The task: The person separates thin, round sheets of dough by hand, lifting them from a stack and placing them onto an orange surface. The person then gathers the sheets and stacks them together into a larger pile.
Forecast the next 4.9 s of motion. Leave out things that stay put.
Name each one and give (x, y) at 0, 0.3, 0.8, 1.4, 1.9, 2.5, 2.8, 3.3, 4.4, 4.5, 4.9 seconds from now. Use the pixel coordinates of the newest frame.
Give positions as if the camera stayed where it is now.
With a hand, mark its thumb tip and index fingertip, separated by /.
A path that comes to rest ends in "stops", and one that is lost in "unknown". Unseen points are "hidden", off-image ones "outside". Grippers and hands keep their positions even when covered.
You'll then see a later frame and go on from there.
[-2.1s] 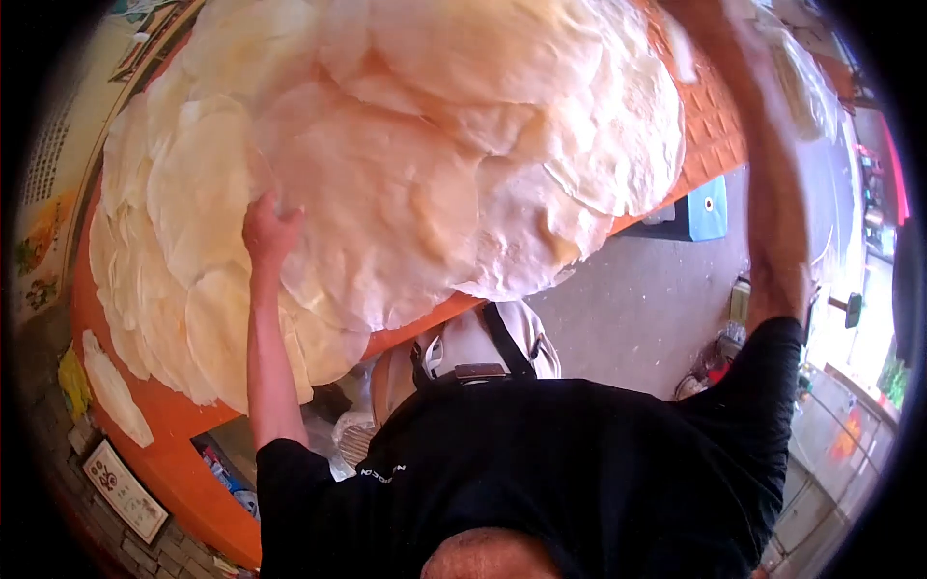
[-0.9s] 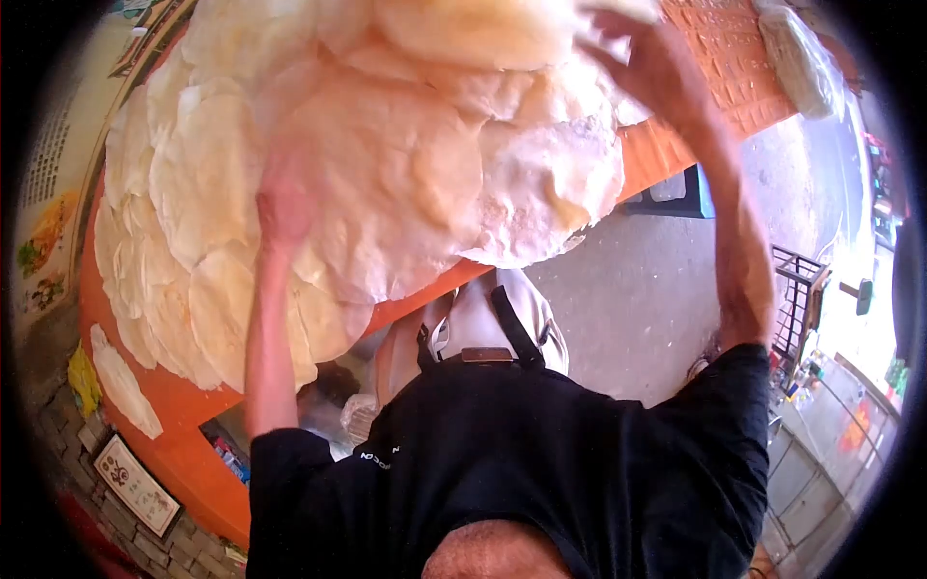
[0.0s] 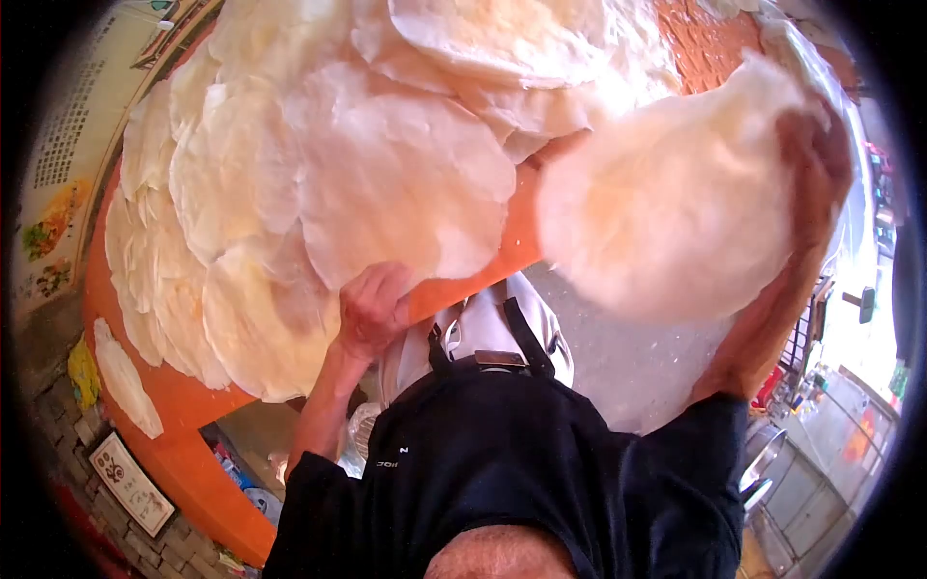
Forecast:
thin round dough sheet: (666, 206) (517, 25) hidden hidden hidden hidden hidden hidden hidden hidden hidden
thin round dough sheet: (403, 185) (476, 274) (433, 87) (481, 80) (481, 80) hidden hidden hidden hidden hidden hidden
thin round dough sheet: hidden (648, 104) (636, 89) (660, 76) outside (521, 36) (521, 36) hidden hidden hidden hidden
thin round dough sheet: hidden (355, 176) (355, 176) (355, 176) (354, 196) (272, 147) (258, 119) (460, 41) (424, 68) stops
thin round dough sheet: hidden hidden hidden hidden hidden hidden hidden hidden (297, 239) (308, 244) (328, 199)
left hand: (411, 291)/(409, 272) (415, 352)/(435, 337) (388, 91)/(381, 56) (428, 224)/(410, 196) (398, 228)/(393, 222) (189, 213)/(189, 218) unknown
right hand: (782, 120)/(796, 92) outside (668, 106)/(664, 117) (700, 76)/(697, 82) (594, 37)/(588, 26) (551, 174)/(560, 132) (572, 168)/(565, 132) (659, 38)/(655, 46) (409, 155)/(409, 152) (365, 166)/(376, 194) (345, 129)/(336, 128)

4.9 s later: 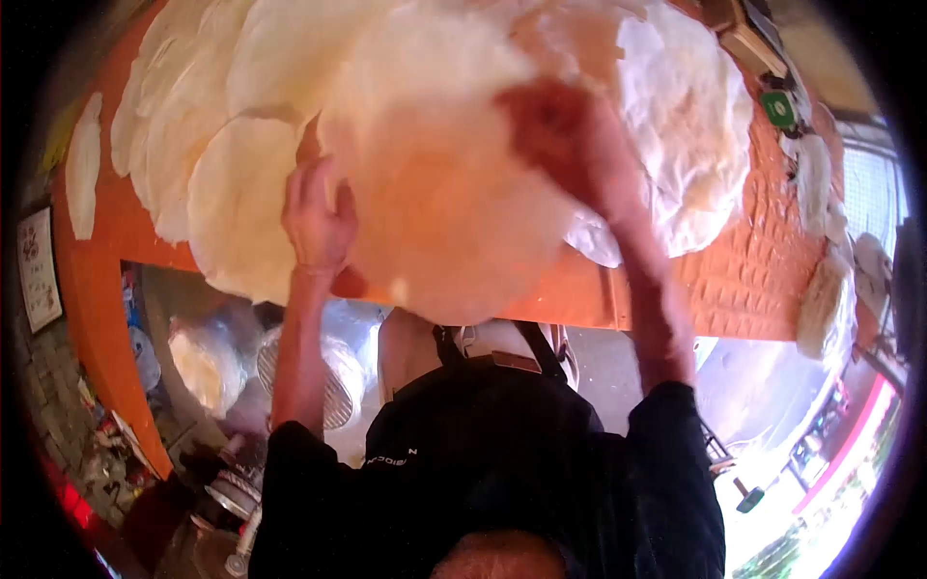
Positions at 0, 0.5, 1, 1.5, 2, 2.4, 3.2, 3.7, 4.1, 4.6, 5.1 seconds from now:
thin round dough sheet: (442, 166) (666, 37) (638, 79) (638, 79) hidden hidden hidden hidden hidden hidden hidden
thin round dough sheet: (297, 51) (333, 33) (447, 136) (698, 29) (626, 110) hidden hidden hidden hidden hidden hidden
thin round dough sheet: (249, 206) (249, 206) (249, 206) (249, 208) (337, 185) (494, 163) (739, 134) (739, 134) hidden hidden hidden
thin round dough sheet: (463, 127) (463, 127) (463, 127) (463, 127) (463, 127) (463, 128) (464, 129) (475, 66) (640, 153) stops
thin round dough sheet: hidden hidden (319, 43) (319, 43) (319, 43) (319, 43) (319, 43) (319, 43) (319, 43) (319, 43) (333, 2)
thin round dough sheet: hidden hidden hidden hidden hidden hidden hidden hidden (487, 1) (487, 1) (583, 7)
left hand: (351, 185)/(339, 160) (346, 121)/(345, 110) (484, 263)/(488, 236) (329, 194)/(297, 165) (382, 237)/(387, 211) (382, 211)/(373, 192) (455, 125)/(453, 115) outside (525, 99)/(519, 77) (391, 65)/(374, 41) unknown
right hand: (523, 122)/(511, 110) (699, 127)/(692, 101) (526, 151)/(523, 133) (778, 122)/(768, 87) (478, 168)/(446, 180) (620, 96)/(606, 72) (687, 205)/(702, 187) (693, 237)/(714, 234) (740, 250)/(739, 242) outside unknown

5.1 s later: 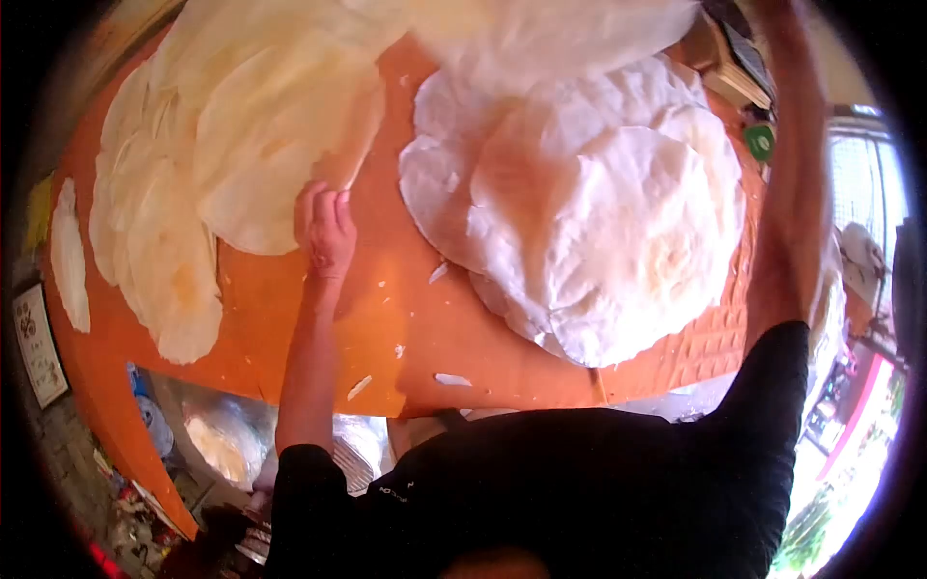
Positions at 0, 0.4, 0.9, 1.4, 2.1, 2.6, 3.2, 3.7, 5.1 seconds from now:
thin round dough sheet: (289, 117) (297, 76) (589, 222) (563, 230) stops
thin round dough sheet: (561, 105) (666, 133) (686, 163) (699, 185) hidden hidden hidden hidden hidden
thin round dough sheet: hidden hidden hidden outside outside (339, 22) (340, 152) (321, 248) (638, 154)
thin round dough sheet: hidden hidden hidden hidden hidden hidden (272, 57) (272, 57) (328, 211)

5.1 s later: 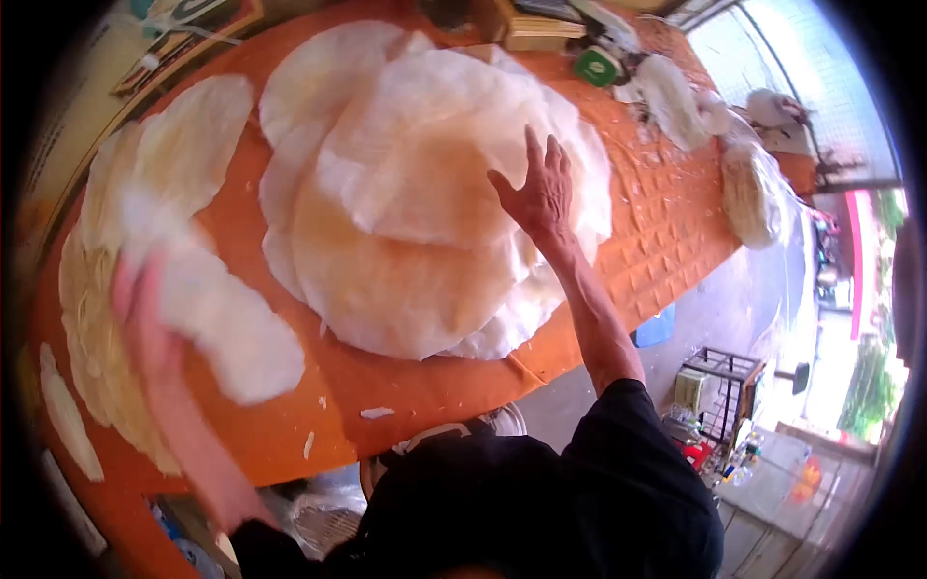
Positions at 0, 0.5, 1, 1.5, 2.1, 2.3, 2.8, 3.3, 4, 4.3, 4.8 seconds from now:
thin round dough sheet: (210, 304) (415, 172) (415, 172) (415, 172) hidden hidden hidden hidden hidden hidden hidden
thin round dough sheet: (322, 84) (322, 84) (324, 68) outside (505, 222) (499, 210) (499, 207) (471, 193) (235, 112) (457, 122) (457, 133)
thin round dough sheet: hidden hidden hidden hidden hidden hidden hidden (592, 250) (545, 255) (545, 255) hidden
left hand: (161, 264)/(161, 240) (288, 157)/(277, 153) (281, 92)/(281, 94) (438, 4)/outside (524, 325)/(515, 283) (533, 313)/(520, 274) (528, 290)/(519, 274) (513, 254)/(500, 255) outside (528, 176)/(532, 162) (436, 243)/(436, 226)
right hand: (499, 174)/(533, 136) (514, 213)/(524, 185) (590, 255)/(602, 239) (607, 248)/(609, 242) (593, 259)/(550, 239) (565, 256)/(534, 238) (548, 256)/(532, 250) (533, 269)/(528, 266) (506, 263)/(539, 223) (499, 266)/(528, 230) (467, 158)/(491, 121)

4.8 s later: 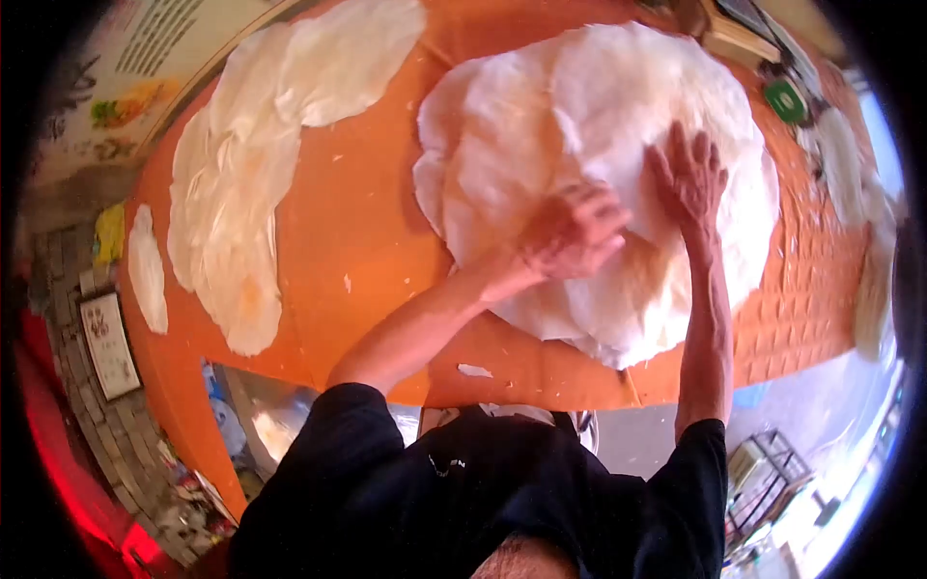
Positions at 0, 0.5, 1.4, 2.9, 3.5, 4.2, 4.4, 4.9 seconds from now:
thin round dough sheet: (352, 61) (341, 62) (655, 217) (656, 185) hidden hidden hidden hidden
thin round dough sheet: (261, 87) (261, 87) (261, 87) (412, 164) (594, 173) stops
left hand: (606, 233)/(612, 215) (378, 71)/(370, 69) (581, 269)/(593, 280) outside (411, 210)/(410, 200) (259, 300)/(256, 297) (247, 308)/(240, 301) (314, 366)/(320, 358)
right hand: (657, 153)/(688, 124) (644, 153)/(671, 124) (683, 285)/(681, 226) (603, 303)/(624, 255) (604, 294)/(620, 249) (328, 347)/(324, 327) (299, 318)/(310, 304) (247, 264)/(259, 268)

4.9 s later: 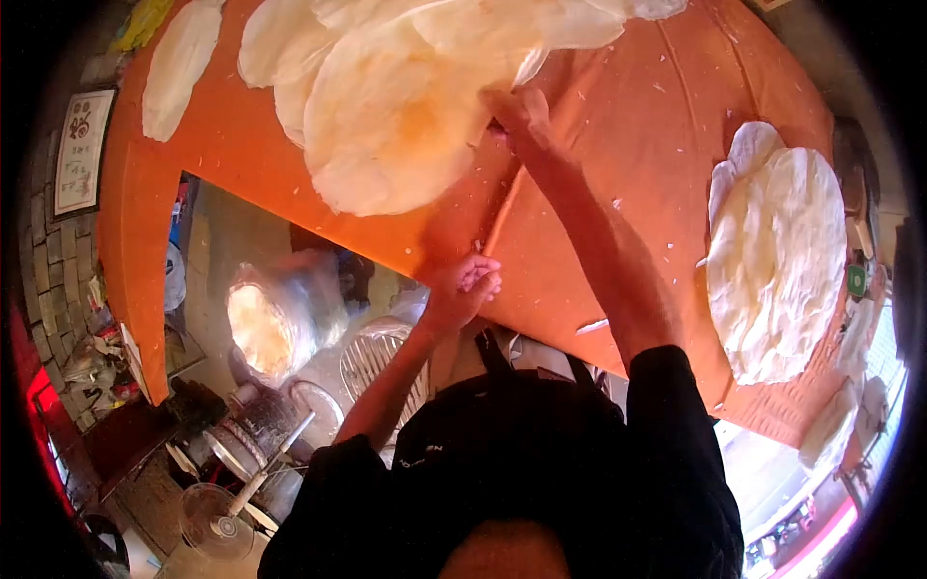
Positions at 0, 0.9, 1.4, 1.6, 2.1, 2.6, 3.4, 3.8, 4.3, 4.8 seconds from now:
thin round dough sheet: (398, 119) (570, 215) (608, 217) (621, 207) (814, 271) (774, 271) (774, 271) hidden hidden hidden
thin round dough sheet: hidden (549, 164) (548, 148) (566, 153) (596, 178) (628, 171) (626, 184) (779, 212) (826, 272) hidden
thin round dough sheet: hidden hidden hidden hidden hidden hidden hidden (582, 189) (684, 203) (815, 210)
left hand: (488, 273)/(493, 266) (492, 222)/(516, 209) (501, 229)/(515, 218) (500, 223)/(518, 215) (534, 239)/(529, 197) (611, 230)/(606, 212) (561, 224)/(554, 200) (505, 217)/(499, 191) (618, 211)/(625, 193) (608, 138)/(599, 118)
right hand: (482, 90)/(485, 106) (652, 266)/(661, 259) (703, 265)/(711, 252) (726, 261)/(728, 245) (819, 329)/(834, 307) (614, 265)/(615, 248) (573, 241)/(590, 234) (832, 255)/(822, 246) (655, 264)/(661, 246) (847, 302)/(843, 293)

